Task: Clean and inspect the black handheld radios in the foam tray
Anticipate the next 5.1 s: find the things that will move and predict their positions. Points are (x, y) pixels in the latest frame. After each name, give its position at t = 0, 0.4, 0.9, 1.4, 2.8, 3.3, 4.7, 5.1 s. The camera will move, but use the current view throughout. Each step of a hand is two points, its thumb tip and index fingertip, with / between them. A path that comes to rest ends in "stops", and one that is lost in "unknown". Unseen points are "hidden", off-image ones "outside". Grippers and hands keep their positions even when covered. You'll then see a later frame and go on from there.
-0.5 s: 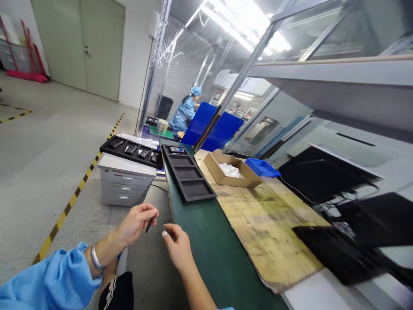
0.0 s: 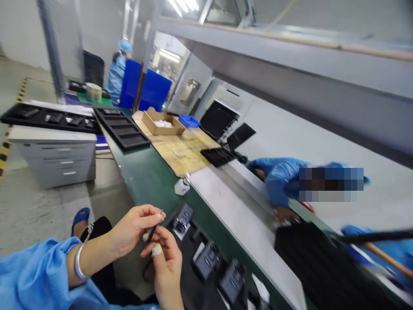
small black-handled screwdriver: (152, 233) (197, 295) (200, 246) (190, 233) (187, 229) (189, 230) (188, 230) (190, 226)
left hand: (162, 218)/(158, 220) (181, 269)/(180, 265) (169, 235)/(175, 231) (169, 241)/(176, 239) (167, 243)/(173, 243) stops
right hand: (158, 243)/(155, 228) (198, 303)/(190, 290) (202, 251)/(198, 246) (193, 236)/(190, 234) (192, 232)/(189, 231) (193, 234)/(190, 230) (191, 233)/(189, 229) (193, 225)/(190, 229)

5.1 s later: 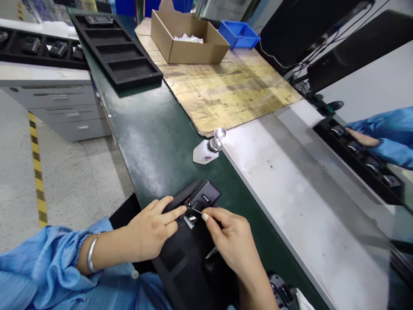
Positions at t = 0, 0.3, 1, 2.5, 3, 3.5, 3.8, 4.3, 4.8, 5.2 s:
black handheld radio: (203, 200) (203, 200) (203, 200) (201, 195) (190, 242) (185, 277) (186, 285) (186, 291) (184, 286) (187, 295)
small black-handled screwdriver: (202, 214) (204, 215) (198, 216) (230, 285) (220, 303) outside outside outside outside (214, 304)
left hand: (164, 229)/(171, 228) (164, 229)/(171, 228) (165, 230)/(171, 229) (188, 201)/(195, 188) (194, 276)/(179, 236) outside/(180, 267) outside/(182, 282) outside/(186, 291) outside/(182, 285) outside/(185, 295)
right hand: (206, 213)/(201, 218) (208, 218)/(204, 218) (202, 222)/(199, 216) (239, 300)/(228, 284) outside/(219, 295) outside outside outside outside outside

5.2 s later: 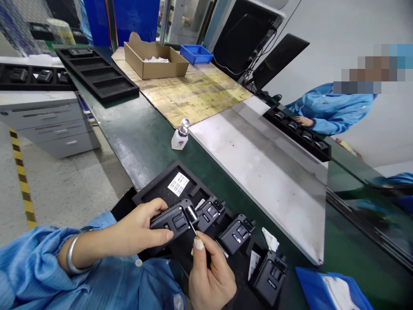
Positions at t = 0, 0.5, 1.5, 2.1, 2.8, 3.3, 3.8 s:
black handheld radio: (172, 221) (172, 221) (177, 225) (203, 243) (214, 254) (215, 251) (214, 256)
small black-handled screwdriver: (195, 232) (195, 234) (198, 240) (224, 275) (242, 291) (239, 285) (239, 289)
left hand: (176, 235)/(171, 222) (176, 235)/(171, 221) (179, 239)/(176, 225) (208, 257)/(198, 242) (221, 264)/(211, 250) (219, 265)/(211, 249) (216, 271)/(212, 256)
right hand: (196, 244)/(198, 235) (195, 245)/(195, 237) (200, 253)/(200, 243) (227, 291)/(226, 280) (245, 307)/(246, 297) (241, 300)/(243, 290) (240, 304)/(243, 292)

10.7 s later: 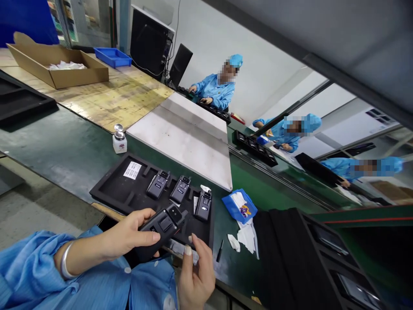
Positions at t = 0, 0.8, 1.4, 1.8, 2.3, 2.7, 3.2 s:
black handheld radio: (159, 230) (164, 227) (169, 229) (159, 222) (154, 211) (155, 211) (146, 213)
crumpled white wipe: (234, 243) (234, 243) (234, 243) (234, 243) (232, 236) (232, 236) (226, 208)
left hand: (163, 236)/(163, 227) (168, 233)/(165, 225) (173, 233)/(169, 227) (162, 227)/(163, 219) (158, 212)/(158, 205) (159, 213)/(161, 209) (147, 215)/(150, 212)
right hand: (188, 250)/(192, 236) (193, 254)/(194, 244) (194, 246)/(195, 241) (195, 242)/(194, 236) (237, 242)/(237, 236) (237, 238)/(232, 236) (228, 209)/(226, 208)

